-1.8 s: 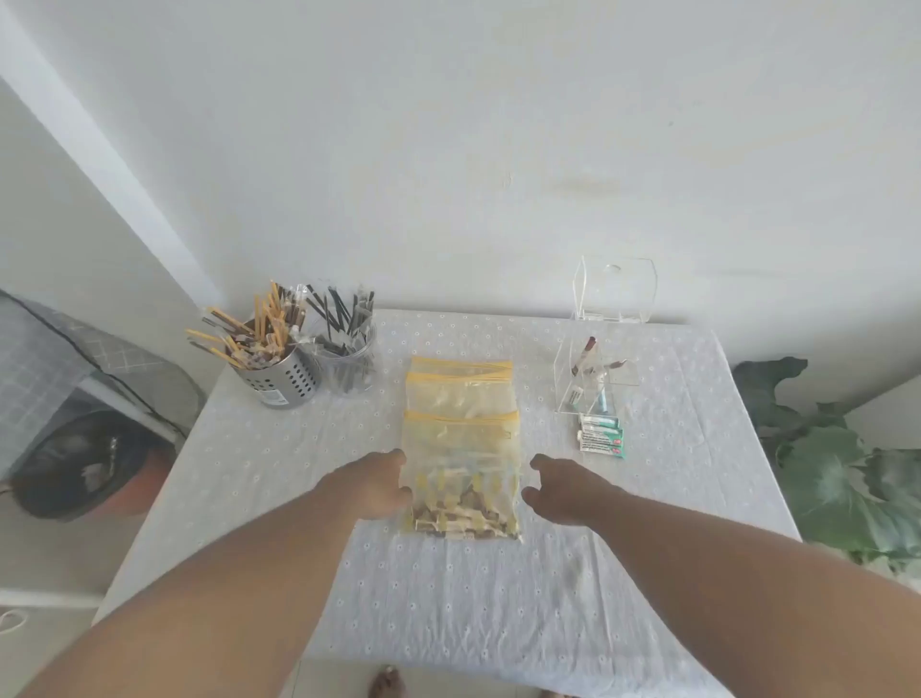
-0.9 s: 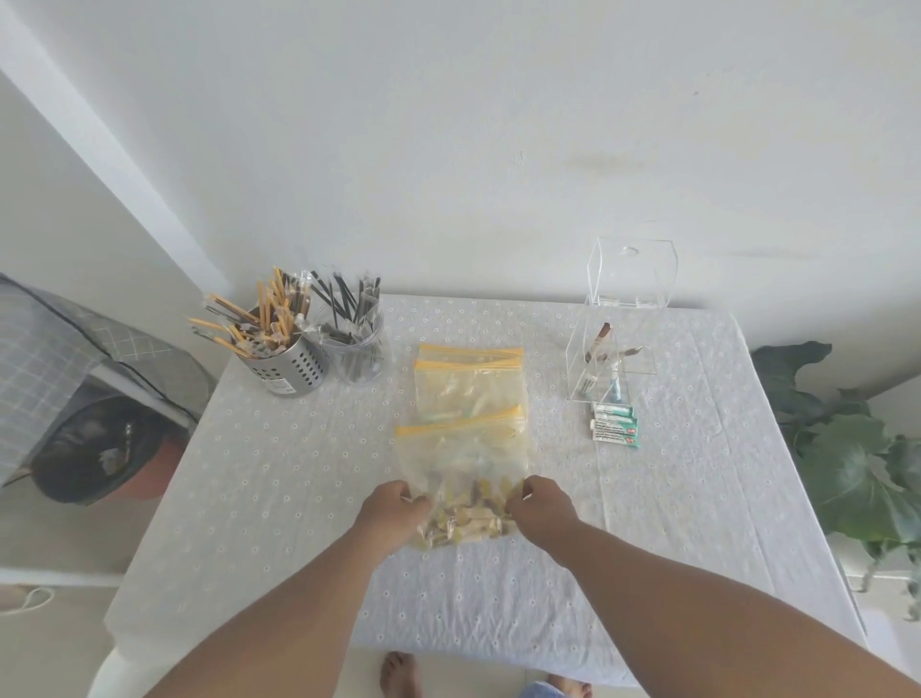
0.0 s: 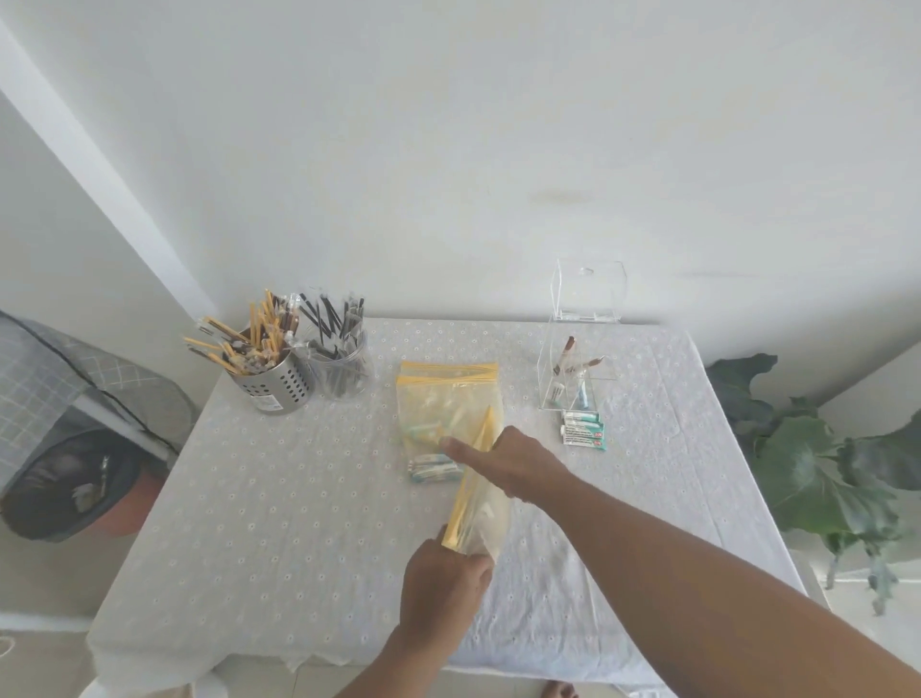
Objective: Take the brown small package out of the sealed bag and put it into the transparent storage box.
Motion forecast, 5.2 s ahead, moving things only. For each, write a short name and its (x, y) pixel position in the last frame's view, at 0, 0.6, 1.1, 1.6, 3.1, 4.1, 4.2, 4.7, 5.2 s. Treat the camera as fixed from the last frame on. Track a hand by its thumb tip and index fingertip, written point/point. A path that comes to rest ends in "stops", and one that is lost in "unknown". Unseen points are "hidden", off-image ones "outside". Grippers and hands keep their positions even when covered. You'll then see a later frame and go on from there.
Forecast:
yellow zip bag with leaf pattern: (478, 492) (509, 517) (538, 495) (547, 515) (548, 526) (553, 500) (551, 501) (531, 528) (523, 529)
bunch of brown stick packets: hidden hidden hidden hidden (536, 498) (599, 348) (599, 349) (600, 358) (600, 358)
left hand: (478, 595)/(464, 594) (492, 479)/(494, 481) (496, 474)/(494, 461) (499, 518)/(512, 489) (524, 502)/(534, 478) (526, 486)/(526, 461) (525, 486)/(524, 461) (504, 506)/(512, 486) (495, 508)/(501, 489)
right hand: (441, 439)/(495, 464) (514, 471)/(521, 480) (581, 457)/(583, 465) (602, 486)/(599, 489) (556, 495)/(558, 498) (607, 345)/(613, 336) (600, 362)/(598, 357) (528, 499)/(534, 505) (517, 512)/(520, 519)

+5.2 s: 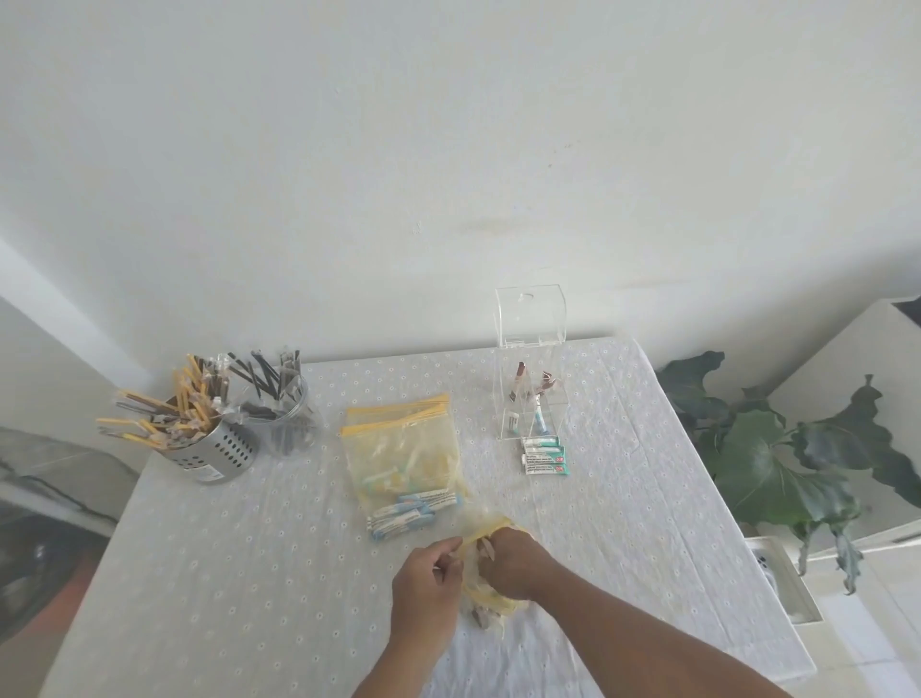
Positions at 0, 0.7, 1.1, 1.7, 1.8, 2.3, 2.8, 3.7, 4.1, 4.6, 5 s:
yellow zip bag with leaf pattern: (486, 579) (513, 552) (519, 551) (524, 545) (522, 544) (510, 562) (502, 565) (502, 545) (507, 546) (507, 544) (497, 580)
bunch of brown stick packets: (485, 548) (546, 472) (559, 358) (541, 382) (541, 382) (541, 382) (541, 382) hidden hidden hidden hidden
bunch of brown stick packets: hidden hidden hidden hidden hidden hidden (498, 548) (554, 357) (538, 378) stops
left hand: (455, 560)/(461, 538) (466, 533)/(472, 519) (474, 536)/(479, 518) (482, 529)/(484, 515) (480, 527)/(482, 513) (475, 539)/(479, 523) (458, 533)/(464, 521) (454, 538)/(458, 522) (459, 542)/(464, 523) (460, 534)/(471, 520) (468, 543)/(472, 530)
right hand: (481, 558)/(486, 563) (538, 472)/(539, 483) (554, 352)/(550, 360) (572, 398)/(567, 385) (558, 415)/(551, 412) (489, 548)/(499, 540) (512, 567)/(523, 568) (552, 353)/(554, 359) (536, 367)/(548, 360) (539, 440)/(535, 449) (481, 550)/(486, 547)

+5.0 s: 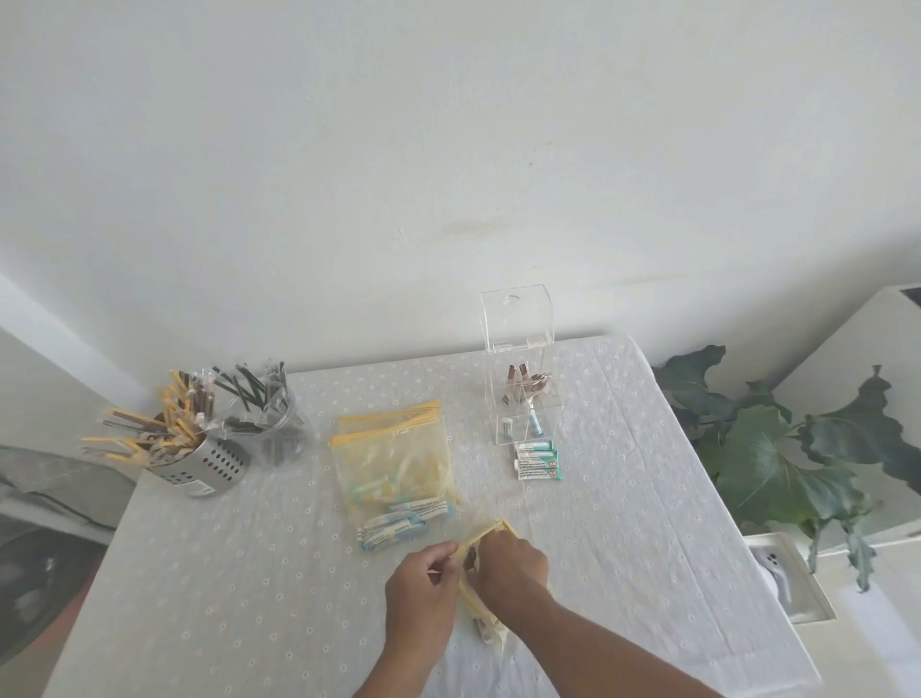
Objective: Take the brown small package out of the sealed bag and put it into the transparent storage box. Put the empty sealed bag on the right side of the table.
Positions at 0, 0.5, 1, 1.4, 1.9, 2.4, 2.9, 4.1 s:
yellow zip bag with leaf pattern: (485, 593) (475, 596) (487, 584) (472, 567) (464, 565) (460, 608) (444, 609) (460, 607)
bunch of brown stick packets: hidden (479, 568) (484, 532) (527, 366) (513, 387) (513, 387) (513, 387) hidden
brown stick packet: hidden hidden hidden hidden hidden hidden (474, 597) (514, 385)
left hand: (455, 556)/(460, 542) (435, 555)/(441, 542) (437, 552)/(444, 535) (428, 557)/(436, 538) (427, 555)/(432, 537) (422, 587)/(430, 577) (405, 585)/(412, 575) (416, 575)/(429, 559)
right hand: (472, 561)/(478, 556) (473, 589)/(474, 588) (487, 528)/(487, 522) (526, 353)/(525, 357) (521, 392)/(513, 389) (442, 585)/(458, 577) (475, 613)/(480, 609) (503, 456)/(489, 433)

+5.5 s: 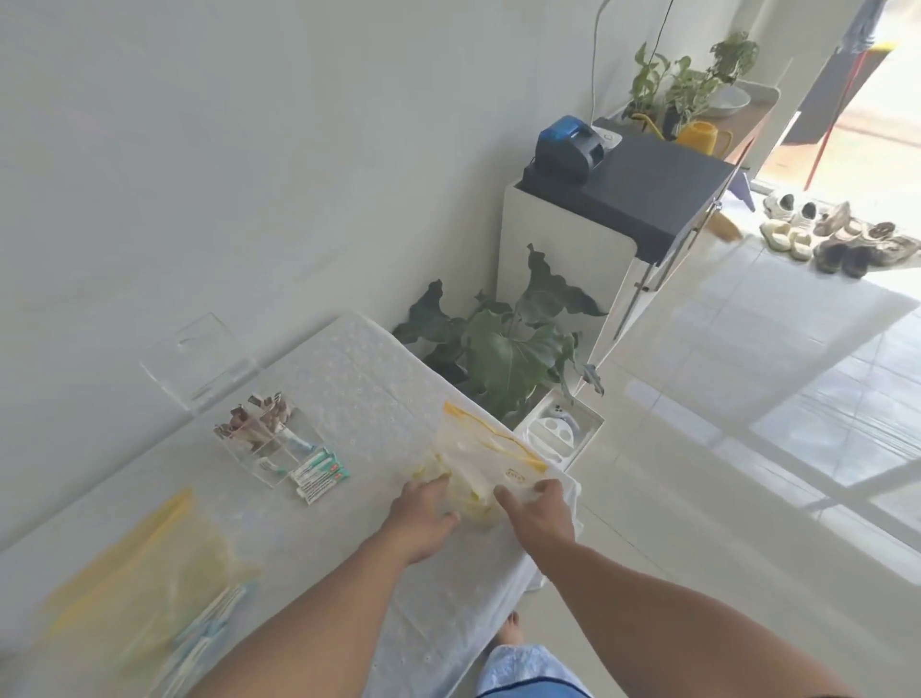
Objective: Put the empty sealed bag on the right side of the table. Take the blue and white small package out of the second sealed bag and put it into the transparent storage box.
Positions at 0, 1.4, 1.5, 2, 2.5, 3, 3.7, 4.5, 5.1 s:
yellow zip bag with leaf pattern: (482, 463) (426, 478) stops
yellow zip bag of blue-white packets: (151, 604) (151, 604) (151, 619) (199, 652) (170, 593) (210, 598) (228, 600) (268, 620) (271, 630)
left hand: (454, 513)/(442, 475) outside outside outside (205, 683)/(207, 669) (212, 648)/(224, 640) (191, 582)/(206, 575) (212, 689)/(215, 656) (266, 656)/(237, 611)
right hand: (498, 484)/(532, 487) (234, 585)/(248, 552) (222, 590)/(241, 547) (269, 616)/(273, 622) (171, 534)/(215, 538) (188, 569)/(204, 577) (209, 592)/(228, 581) (325, 548)/(324, 545) (288, 589)/(289, 583)

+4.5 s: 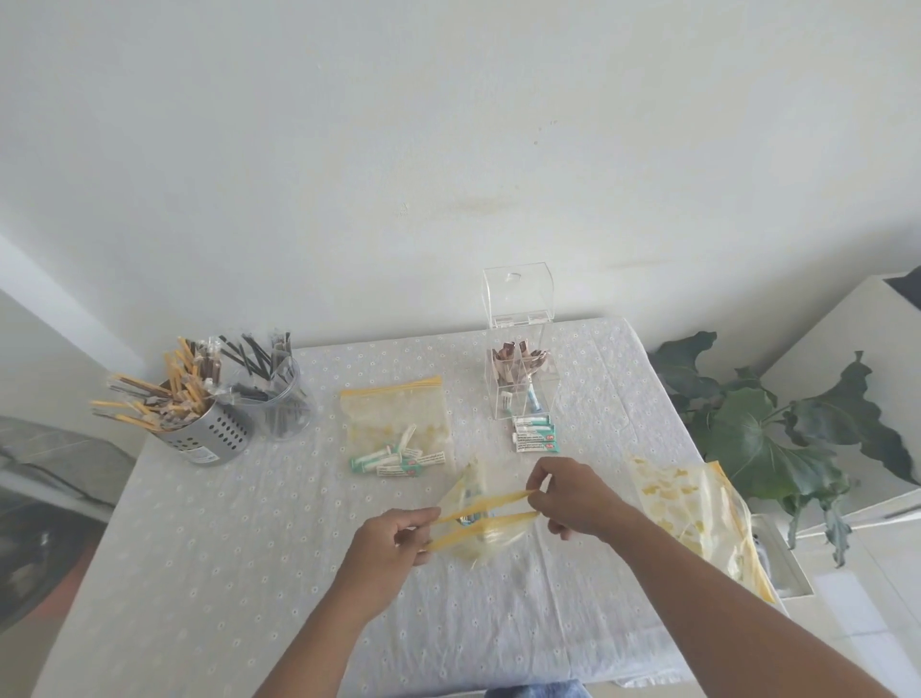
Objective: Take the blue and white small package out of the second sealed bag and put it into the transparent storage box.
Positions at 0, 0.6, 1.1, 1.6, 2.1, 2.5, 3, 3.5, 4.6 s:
yellow zip bag of blue-white packets: (482, 515) (481, 524) (477, 526) (478, 522) (504, 530) (488, 527) (492, 522) (488, 525) (490, 532)
bunch of blue-white stick packets: hidden hidden hidden (482, 505) (565, 334) (545, 336) (538, 393) stops
left hand: (426, 530)/(441, 509) (466, 539)/(461, 491) (447, 537)/(460, 513) (429, 511)/(438, 495) (455, 533)/(463, 518) (442, 528)/(449, 513) (446, 513)/(446, 502) (447, 544)/(459, 533) (446, 541)/(457, 532)
right hand: (539, 497)/(538, 494) (488, 503)/(487, 499) (488, 523)/(484, 519) (493, 513)/(490, 509) (560, 346)/(560, 352) (545, 347)/(547, 350) (499, 471)/(492, 481) (482, 531)/(478, 530) (478, 533)/(478, 532)

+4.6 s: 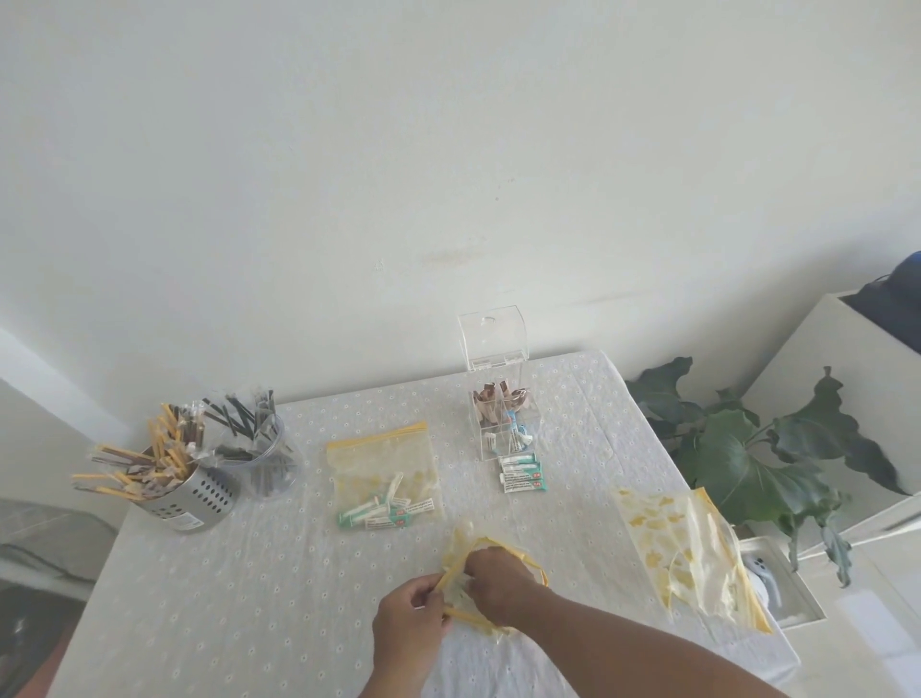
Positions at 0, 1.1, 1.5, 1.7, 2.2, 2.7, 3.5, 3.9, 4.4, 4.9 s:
yellow zip bag of blue-white packets: (481, 580) (478, 578) (472, 581) (469, 580) (470, 582) (477, 601) stops
bunch of blue-white stick packets: hidden (541, 437) (527, 365) (517, 374) (515, 419) (519, 426) (519, 426) (519, 426) (519, 426) hidden
bunch of blue-white stick packets: hidden hidden hidden hidden hidden hidden (479, 599) (499, 581) (517, 538) (545, 379)
left hand: (436, 594)/(447, 582) (427, 583)/(436, 573) (423, 586)/(432, 576) (419, 581)/(428, 569) (421, 581)/(429, 569) (428, 579)/(436, 571) (427, 591)/(433, 582) (427, 596)/(433, 587) (424, 587)/(428, 580) (425, 584)/(429, 575)
right hand: (470, 581)/(471, 581) (541, 443)/(545, 442) (536, 379)/(532, 375) (525, 384)/(521, 382) (527, 411)/(524, 402) (477, 559)/(471, 572) (480, 610)/(483, 601) (485, 600)/(496, 602) (513, 529)/(516, 532) (542, 376)/(542, 380)

